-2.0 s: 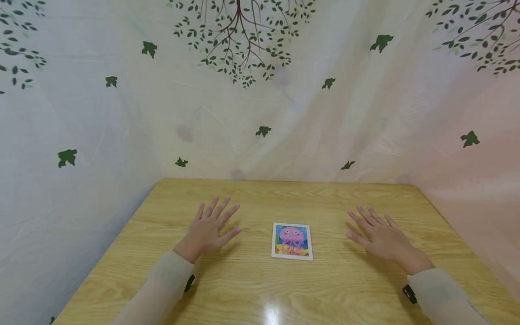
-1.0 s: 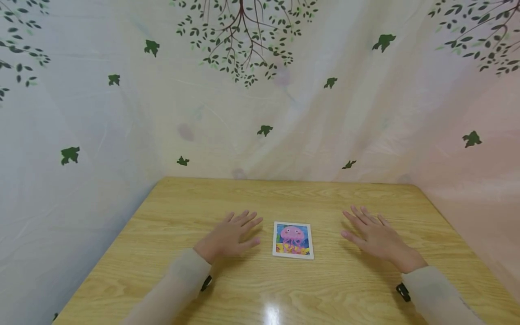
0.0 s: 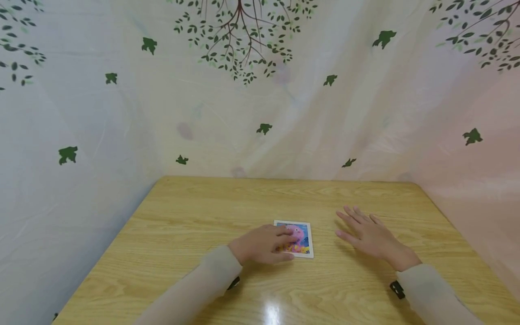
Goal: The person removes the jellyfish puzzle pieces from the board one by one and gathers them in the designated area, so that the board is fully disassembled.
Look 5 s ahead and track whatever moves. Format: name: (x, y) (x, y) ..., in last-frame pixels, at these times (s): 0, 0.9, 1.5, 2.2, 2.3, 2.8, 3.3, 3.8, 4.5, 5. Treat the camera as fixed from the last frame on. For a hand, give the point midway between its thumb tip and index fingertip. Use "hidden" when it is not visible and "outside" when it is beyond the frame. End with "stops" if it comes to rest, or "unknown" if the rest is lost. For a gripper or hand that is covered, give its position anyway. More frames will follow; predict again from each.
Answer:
blue and pink corner puzzle piece: (302, 228) (302, 228) (302, 228) (302, 228) (302, 228) (302, 228) (303, 228) (303, 227) (302, 226) (317, 224)
right hand: (339, 223) (322, 226) (312, 229) (306, 231) (306, 232) (306, 231) (306, 230) (306, 229) (305, 226) (319, 223)

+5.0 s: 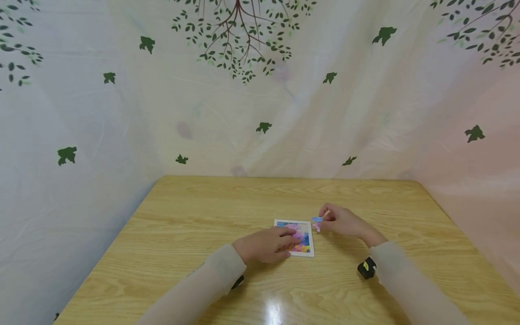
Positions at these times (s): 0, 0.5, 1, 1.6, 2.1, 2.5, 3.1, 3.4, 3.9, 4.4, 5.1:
blue and pink corner puzzle piece: (317, 223) (340, 221) (357, 222) (374, 223) (375, 223) (375, 224) hidden hidden hidden (375, 223) (375, 223)
right hand: (320, 222) (342, 220) (359, 221) (375, 221) (377, 222) (376, 220) (359, 218) (348, 220) (329, 223) (307, 225) (298, 227)

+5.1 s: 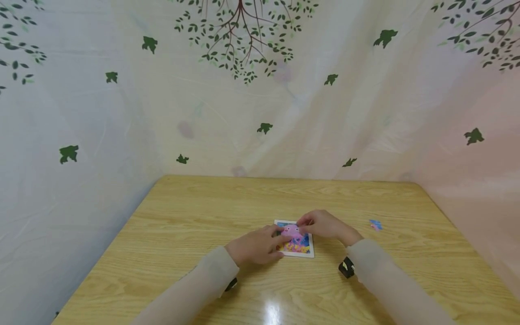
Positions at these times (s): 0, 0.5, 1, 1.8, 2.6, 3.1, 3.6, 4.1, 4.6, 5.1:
pink jellyfish-face puzzle piece: (292, 228) (292, 229) (292, 228) (293, 226) (325, 223) (352, 222) (359, 224) stops
right hand: (298, 228) (297, 228) (297, 227) (295, 225) (326, 219) (351, 219) (359, 222) (360, 221) (358, 218) (352, 217)

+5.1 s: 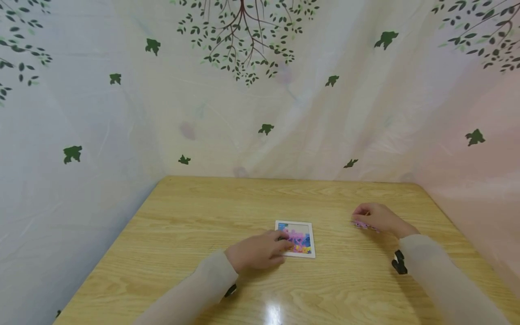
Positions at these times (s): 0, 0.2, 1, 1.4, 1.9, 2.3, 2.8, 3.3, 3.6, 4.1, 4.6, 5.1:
blue and pink corner puzzle piece: (283, 227) (283, 227) (283, 227) (283, 227) (283, 227) (283, 228) (284, 226) (298, 223) (320, 221) (342, 219) (346, 223) (346, 223)
right hand: (353, 217) (349, 217) (307, 222) (292, 226) (290, 226) (288, 226) (286, 222) (299, 218) (320, 216) (342, 215) (345, 220) (345, 219)

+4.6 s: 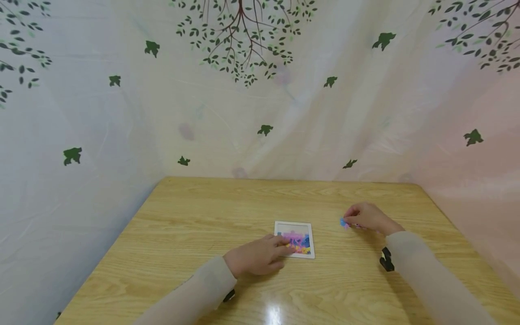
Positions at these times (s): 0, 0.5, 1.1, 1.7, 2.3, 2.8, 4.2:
right hand: (345, 220) (345, 219) (336, 218) (315, 231) (307, 237) stops

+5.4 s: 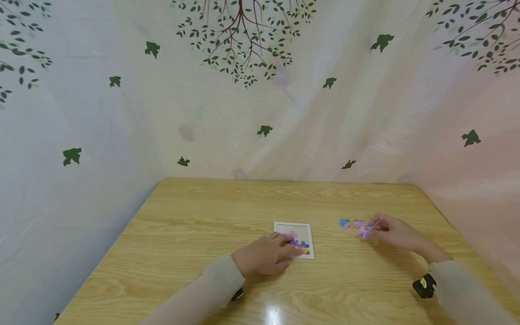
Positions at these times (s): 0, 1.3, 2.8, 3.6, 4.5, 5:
pink and dark blue edge puzzle piece: (366, 232) (379, 236) hidden (378, 237) stops
right hand: (369, 231) (380, 236) (343, 228) (303, 233) (293, 236) (294, 233)

